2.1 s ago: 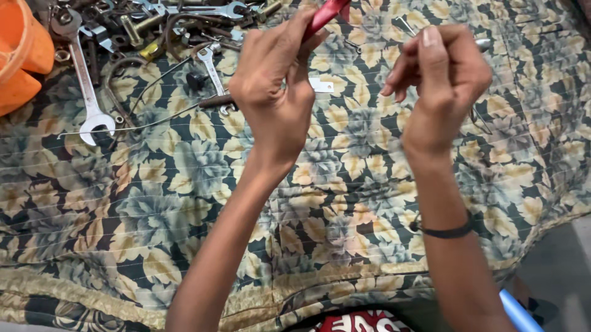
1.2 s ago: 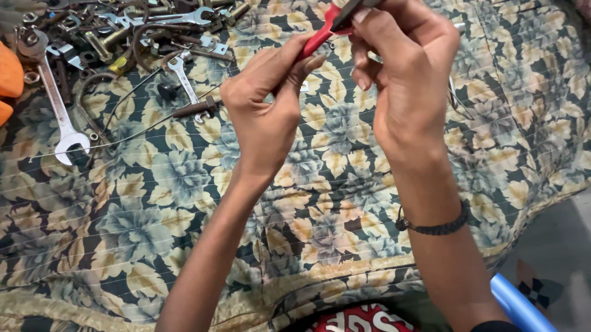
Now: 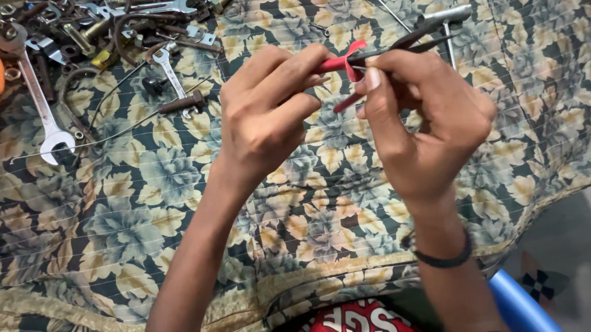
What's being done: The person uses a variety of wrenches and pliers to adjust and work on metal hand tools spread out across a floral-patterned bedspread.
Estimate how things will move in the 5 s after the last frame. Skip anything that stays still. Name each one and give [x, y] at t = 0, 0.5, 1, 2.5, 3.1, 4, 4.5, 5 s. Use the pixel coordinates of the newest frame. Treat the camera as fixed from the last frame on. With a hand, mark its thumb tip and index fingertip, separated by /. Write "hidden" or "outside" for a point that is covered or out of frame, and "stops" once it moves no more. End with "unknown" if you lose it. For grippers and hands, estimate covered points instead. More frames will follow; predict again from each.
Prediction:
red-handled metal snips: [365, 59] [354, 75] [340, 90] [319, 107] [313, 113] [314, 116] [310, 116] [302, 108]
left hand: [316, 90]/[300, 99] [331, 101]/[343, 85] [340, 91]/[326, 78] [311, 92]/[304, 98] [307, 91]/[295, 104] [309, 96]/[300, 100] [305, 95]/[296, 101] [302, 89]/[293, 94]
right hand: [381, 69]/[378, 65] [390, 73]/[374, 62] [354, 75]/[351, 66] [331, 102]/[327, 97] [325, 107]/[323, 106] [326, 113]/[319, 107] [323, 109]/[316, 103] [311, 103]/[313, 101]

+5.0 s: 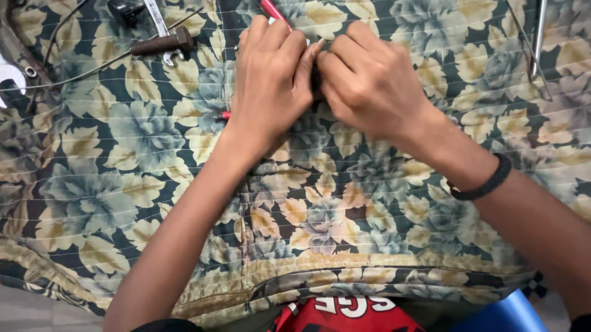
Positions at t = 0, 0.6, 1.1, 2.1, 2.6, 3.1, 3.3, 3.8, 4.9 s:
red-handled metal snips: [312, 74] [313, 76] [302, 67] [303, 63] [303, 64] [304, 59] [298, 59] [303, 56] [298, 60]
left hand: [318, 45]/[304, 50] [302, 48]/[297, 42] [292, 37]/[292, 34] [290, 49]/[280, 22] [292, 56]/[284, 29] [295, 49]/[289, 34] [288, 56]/[287, 31] [298, 62]/[300, 25] [282, 53]/[276, 22]
right hand: [326, 68]/[330, 67] [329, 62]/[327, 62] [316, 55]/[328, 54] [319, 52]/[326, 48] [313, 54]/[328, 55] [318, 52]/[322, 55] [315, 53]/[324, 50] [323, 42]/[313, 35] [309, 45]/[313, 40]

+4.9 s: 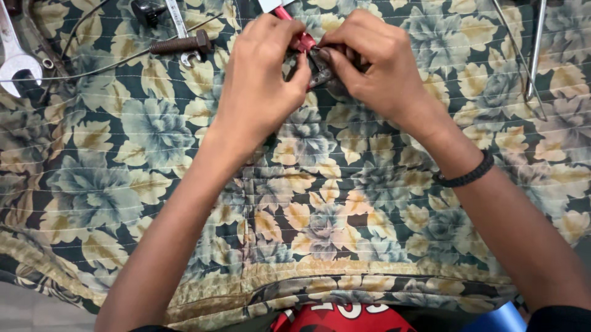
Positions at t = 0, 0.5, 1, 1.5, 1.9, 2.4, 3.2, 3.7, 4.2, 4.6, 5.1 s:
red-handled metal snips: [316, 63] [316, 63] [350, 96] [357, 184] [386, 30] outside [309, 7] [302, 25] [300, 29] [315, 45] outside
left hand: [302, 55]/[300, 26] [303, 58]/[297, 2] [317, 115]/[319, 98] [319, 148]/[319, 163] [432, 10]/outside outside outside outside outside/[287, 6] outside/[279, 10] outside
right hand: [327, 51]/[332, 45] [324, 46]/[319, 27] [354, 72]/[353, 58] [370, 193]/[364, 214] [415, 7]/[385, 52] outside/[316, 23] [305, 33]/[312, 63] [300, 50]/[310, 74] [296, 56]/[295, 87] [310, 58]/[311, 63] [250, 176]/[268, 192]

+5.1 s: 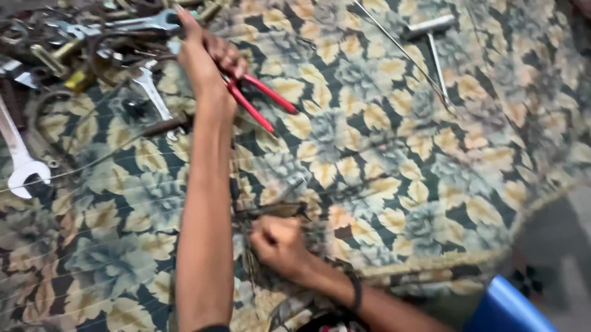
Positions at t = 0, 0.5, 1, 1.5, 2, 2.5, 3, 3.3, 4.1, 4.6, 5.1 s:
red-handled metal snips: [233, 81] [242, 82] [252, 85] [280, 107] [293, 119] [300, 101] [324, 82] [332, 84] [332, 91] [328, 87] [340, 75]
small white metal bracket: [295, 186] [290, 174] [321, 134] [330, 70] stops
left hand: [175, 20]/[207, 58] [205, 37]/[228, 54] [261, 80]/[255, 47] [272, 74]/[301, 66] [301, 95]/[311, 67] [285, 103]/[288, 103] [301, 95]/[308, 87] [311, 104]/[320, 91] [330, 100]/[322, 94] [328, 105]/[325, 97] [354, 120]/[351, 106]
right hand: [248, 220]/[266, 231] [279, 195]/[278, 182] [339, 137]/[331, 129] [317, 108]/[318, 102] [309, 127]/[303, 135] [313, 100]/[309, 112] [338, 81]/[336, 79] [348, 77]/[344, 60] [342, 100]/[344, 81] [349, 89]/[348, 106] [346, 78]/[352, 93]

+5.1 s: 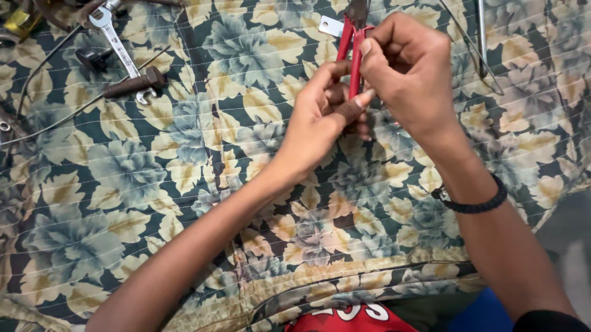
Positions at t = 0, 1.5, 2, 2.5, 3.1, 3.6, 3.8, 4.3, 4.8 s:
red-handled metal snips: [356, 32] [346, 34] [419, 51] [374, 30] [349, 37] [353, 38] [358, 37] [356, 44] [357, 96]
left hand: [367, 97]/[365, 76] [334, 56]/[351, 76] [377, 108]/[393, 143] [358, 71]/[373, 102] [348, 89]/[353, 70] [326, 72]/[335, 56] [323, 77]/[333, 63] [332, 86]/[343, 110] [329, 135]/[341, 157]
right hand: [364, 37]/[369, 59] [360, 51]/[356, 73] [427, 93]/[429, 100] [385, 58]/[383, 83] [360, 66]/[360, 56] [366, 61]/[356, 65] [365, 61]/[355, 86] [360, 79]/[353, 99] [372, 130]/[382, 124]

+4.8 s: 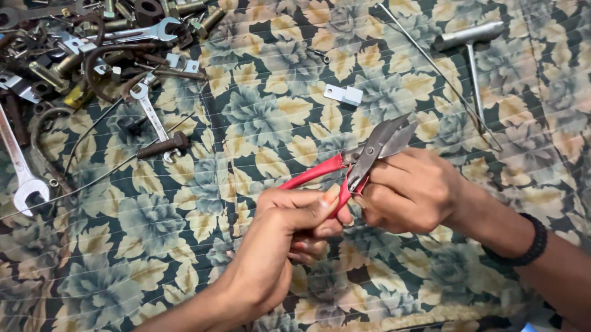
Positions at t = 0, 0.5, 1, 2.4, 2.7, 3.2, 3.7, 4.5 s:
red-handled metal snips: [354, 166] [352, 155] [356, 138] [358, 159] [363, 172] [351, 166] [353, 156] [380, 153]
left hand: [329, 203]/[340, 224] [329, 182]/[341, 205] [334, 173]/[349, 176] [330, 168]/[342, 203] [337, 175]/[355, 206] [335, 156]/[328, 206] [335, 162]/[344, 191] [358, 180]/[372, 197]
right hand: [371, 193]/[380, 188] [365, 183]/[377, 186] [385, 161]/[364, 150] [359, 166]/[373, 166] [368, 173]/[375, 177] [357, 176]/[356, 178] [359, 162]/[366, 161] [386, 151]/[399, 163]

